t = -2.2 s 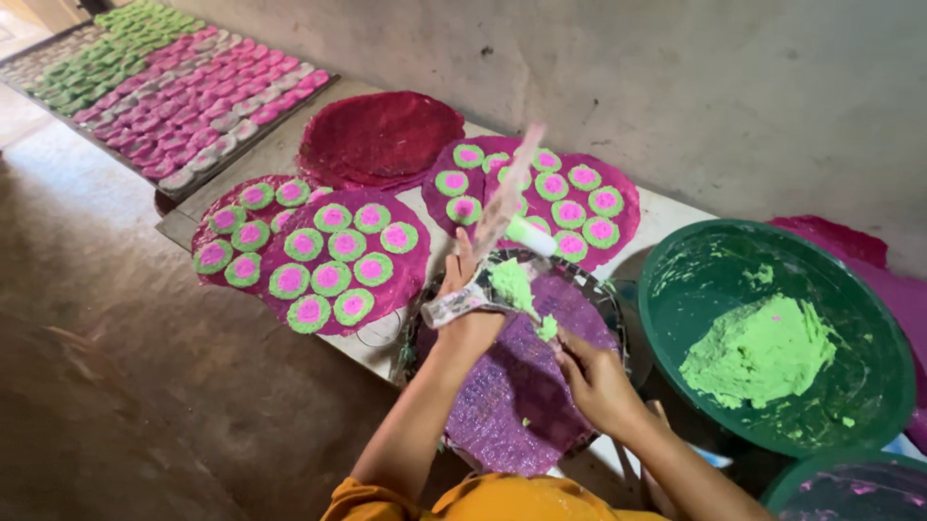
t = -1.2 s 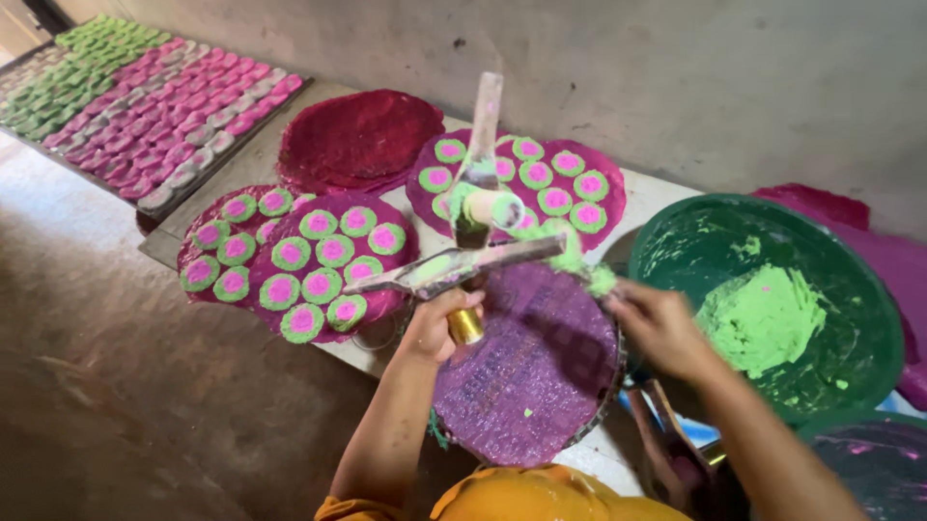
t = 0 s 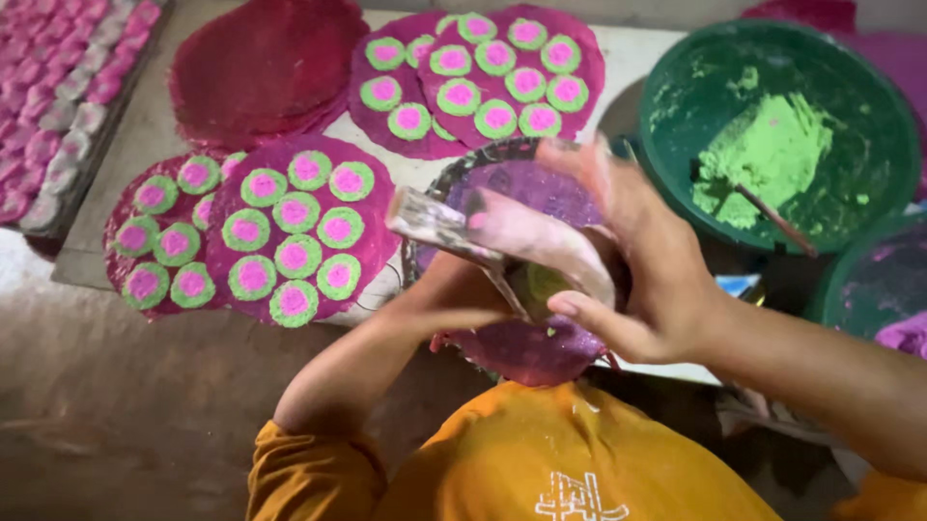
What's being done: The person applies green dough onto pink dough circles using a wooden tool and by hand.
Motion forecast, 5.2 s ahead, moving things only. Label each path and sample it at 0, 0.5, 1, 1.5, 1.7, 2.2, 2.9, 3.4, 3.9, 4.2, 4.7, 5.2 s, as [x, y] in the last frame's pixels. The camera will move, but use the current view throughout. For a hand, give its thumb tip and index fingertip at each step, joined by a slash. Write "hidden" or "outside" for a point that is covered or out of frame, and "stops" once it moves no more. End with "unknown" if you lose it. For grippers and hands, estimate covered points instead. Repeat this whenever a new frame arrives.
wooden dough press with brass barrel and green plunger: [536, 260] [701, 246] [882, 383] [852, 384] [848, 373] [777, 341] [603, 288] [531, 279] [465, 238] [441, 242] [447, 228] [509, 247]
white ring mold: hidden hidden hidden hidden hidden hidden [377, 288] [442, 277] stops
left hand: [513, 342]/[542, 258] [513, 296]/[505, 255] [546, 323]/[540, 291] [557, 343]/[548, 329] [558, 335]/[551, 329] [371, 359]/[361, 340] [366, 325]/[369, 314] [370, 212]/[426, 188] [348, 191]/[368, 185] [343, 205]/[358, 202] [349, 182]/[372, 183] [402, 200]/[436, 194]
right hand: [578, 320]/[587, 194] [712, 375]/[692, 305] [837, 480]/[840, 415] [825, 483]/[819, 417] [825, 472]/[803, 423] [741, 413]/[737, 369] [560, 373]/[565, 330] [589, 317]/[558, 316] [523, 231]/[544, 265] [478, 242]/[522, 301] [482, 237]/[510, 269] [576, 250]/[592, 275]

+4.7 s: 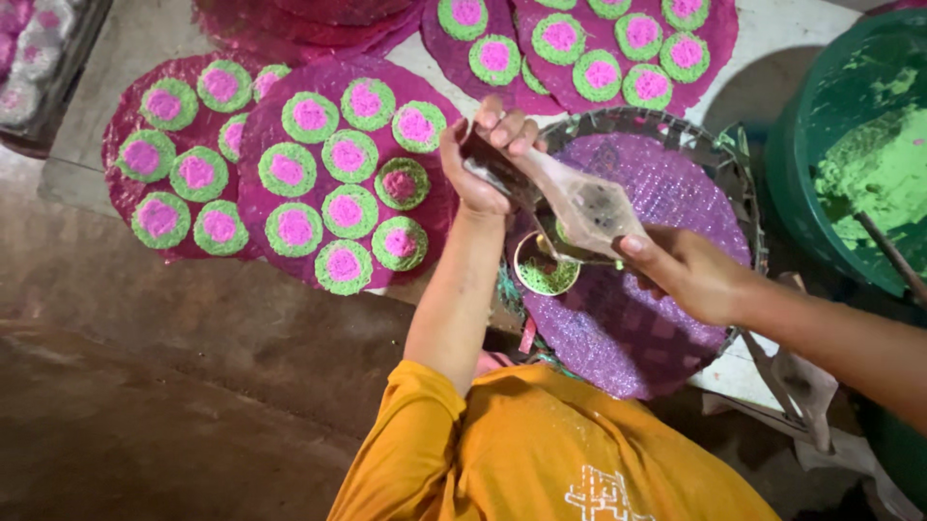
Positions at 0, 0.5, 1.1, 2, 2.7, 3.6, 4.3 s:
wooden dough press with brass barrel and green plunger: [577, 214] [632, 241] [788, 234] [590, 170] [588, 160] [803, 203] [818, 241]
white ring mold: [546, 263] [546, 263] [560, 223] [572, 209] [572, 209] [581, 206] [587, 201]
left hand: [452, 125]/[484, 133] [519, 162]/[555, 156] [558, 267]/[547, 172] [461, 73]/[505, 99] [480, 63]/[504, 94] [581, 234]/[606, 211] [592, 237]/[597, 164]
right hand: [626, 239]/[632, 270] [715, 261]/[701, 277] [882, 297]/[731, 283] [645, 187]/[665, 241] [632, 182]/[636, 210] [860, 262]/[750, 256] [854, 311]/[749, 292]

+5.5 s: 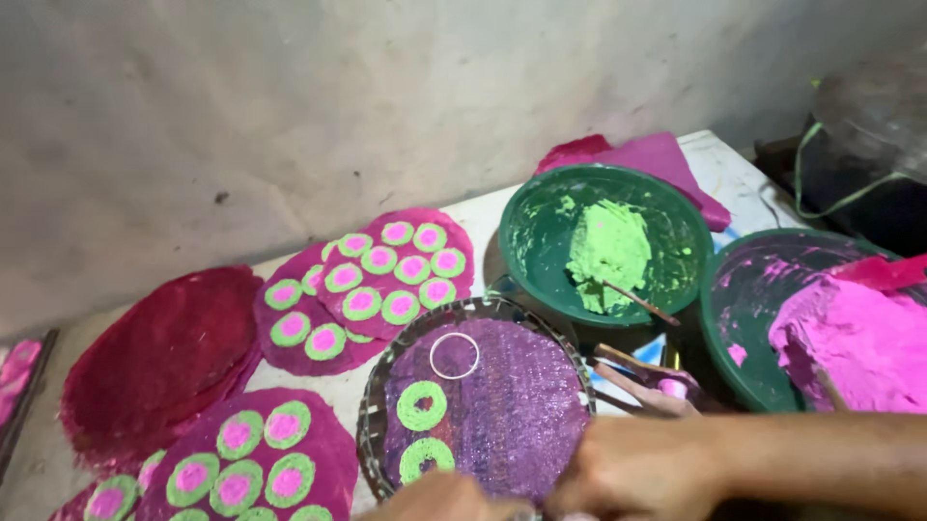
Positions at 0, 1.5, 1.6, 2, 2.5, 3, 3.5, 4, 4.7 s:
wooden dough press with brass barrel and green plunger: [529, 512] [424, 361] [426, 358] [393, 357] [392, 401] [307, 387] [335, 383] [352, 409] [332, 415]
wooden spatula stick: [637, 301] [583, 341] [557, 361] [494, 386] [494, 382] [412, 427] [437, 392] [501, 364] [460, 354]
left hand: [504, 506]/[521, 495] [446, 389]/[437, 378] [451, 385]/[440, 372] [426, 368]/[406, 353] [386, 397]/[399, 378] [340, 392]/[315, 366] [359, 381]/[323, 354] [364, 422]/[348, 393] [348, 424]/[321, 383]
right hand: outside/[600, 496] [610, 357]/[593, 342] [579, 386]/[562, 360] [518, 399]/[501, 373] [466, 412]/[429, 395] [446, 435]/[427, 407] [452, 400]/[449, 384] [459, 401]/[424, 386] [424, 408]/[403, 390]

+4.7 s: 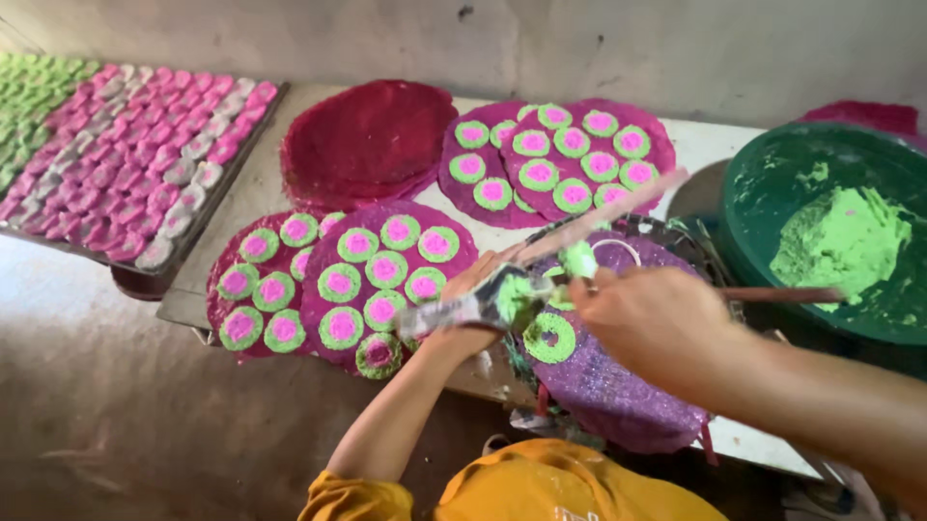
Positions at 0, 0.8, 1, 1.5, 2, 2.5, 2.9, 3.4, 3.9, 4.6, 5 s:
wooden dough press with brass barrel and green plunger: [514, 282] [478, 247] [505, 250] [563, 264] [601, 357] [563, 372] [689, 393] [710, 367] [710, 370] [729, 370] [633, 369]
wooden spatula stick: [695, 294] [568, 305] [567, 303] [649, 298] [744, 292] [854, 286] stops
white ring mold: [613, 258] [613, 258] [613, 258] [613, 258] [613, 258] [613, 258] [613, 258] [613, 258] [613, 258] [572, 336] [567, 340]
round woven tray with purple mat: [623, 336] [623, 336] [623, 336] [623, 336] [623, 336] [623, 336] [619, 347] [607, 352] [611, 364] [623, 357] [623, 357]
left hand: [524, 298]/[518, 250] [500, 267]/[490, 232] [516, 266]/[499, 228] [568, 313]/[566, 298] [556, 392]/[564, 379] [531, 411]/[548, 375] [530, 260]/[531, 252] [511, 378]/[503, 356] [542, 437]/[542, 412] [557, 363]/[562, 350] [533, 301]/[562, 274]
right hand: [616, 323]/[599, 296] [578, 325]/[572, 304] [578, 318]/[576, 296] [728, 289]/[703, 262] [650, 347]/[648, 304] [609, 448]/[589, 386] [659, 487]/[676, 423] [674, 456]/[683, 393] [679, 463]/[679, 401] [718, 469]/[701, 398] [706, 425]/[649, 426]

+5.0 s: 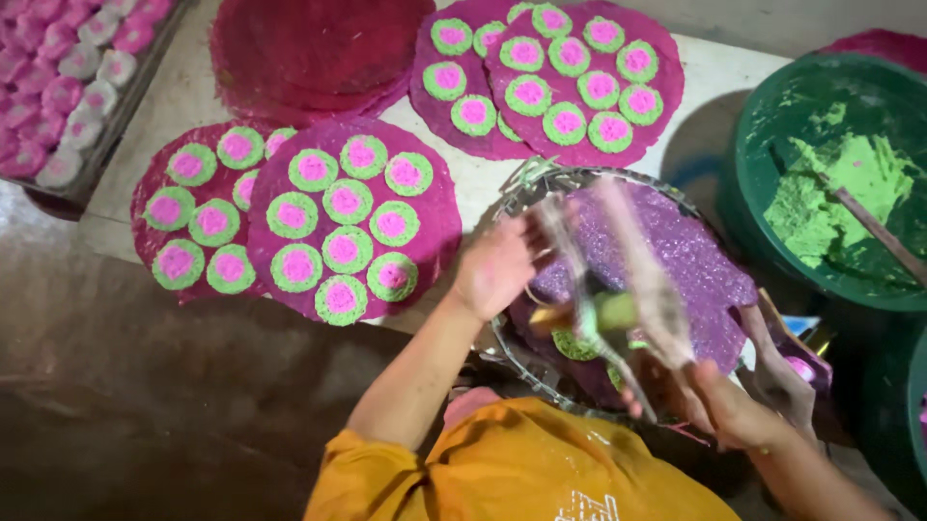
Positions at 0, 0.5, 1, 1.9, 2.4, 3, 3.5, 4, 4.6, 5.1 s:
wooden dough press with brass barrel and green plunger: [623, 308] [589, 249] [584, 242] [683, 240] [757, 293] [742, 302] [718, 295] [615, 287] [573, 243] [577, 225]
white ring mold: [555, 277] [546, 278] [546, 278] [546, 278] [554, 263] [578, 222] [562, 255] [557, 273] stops
left hand: [527, 240]/[560, 205] [471, 162]/[497, 171] [483, 173]/[502, 180] [549, 219]/[560, 188] [549, 295]/[549, 208] [500, 231]/[497, 209] [549, 288]/[556, 269] [514, 191]/[567, 176] [460, 162]/[489, 184] [474, 144]/[499, 172]
right hand: [694, 372]/[631, 364] [647, 254]/[652, 293] [629, 258]/[656, 312] [744, 267]/[707, 312] [808, 356]/[707, 328] [782, 369]/[694, 338] [767, 359]/[669, 335] [686, 316]/[644, 353] [616, 251]/[639, 304] [618, 240]/[632, 270]

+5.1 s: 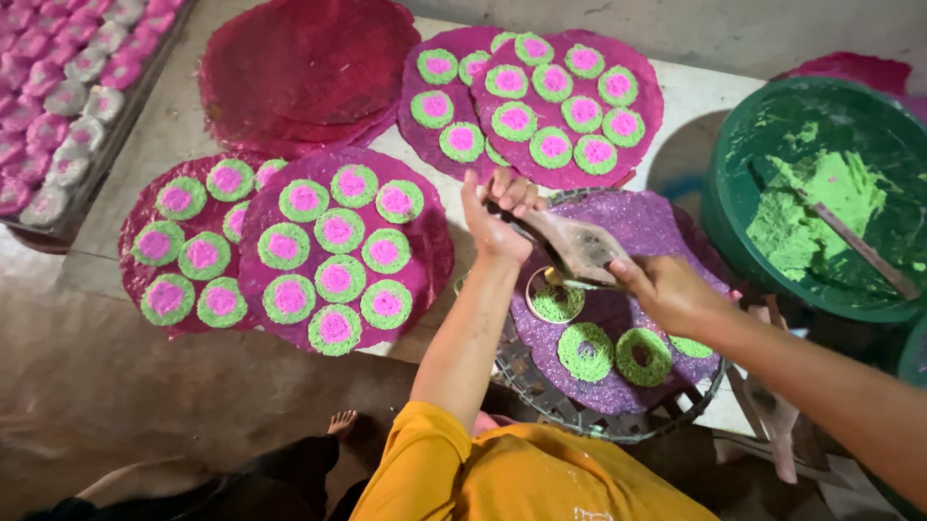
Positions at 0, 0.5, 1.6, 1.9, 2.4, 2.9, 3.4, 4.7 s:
wooden dough press with brass barrel and green plunger: [572, 249] [595, 251] [746, 297] [728, 313] [516, 344] [509, 335] [585, 226] [622, 409]
white ring mold: [555, 295] [555, 295] [579, 245] [593, 262] [570, 241] [574, 246] hidden [606, 243]
left hand: [469, 173]/[494, 199] [494, 191]/[522, 203] [579, 278]/[579, 192] [591, 335]/[593, 244] [532, 363]/[532, 325] [520, 359]/[521, 318] [568, 253]/[572, 225] [604, 421]/[643, 374]
right hand: [613, 263]/[627, 291] [643, 263]/[665, 287] [791, 364]/[716, 333] [721, 357]/[673, 333] [595, 251]/[595, 232] [598, 243]/[596, 231] [614, 312]/[615, 273] [713, 464]/[714, 393]

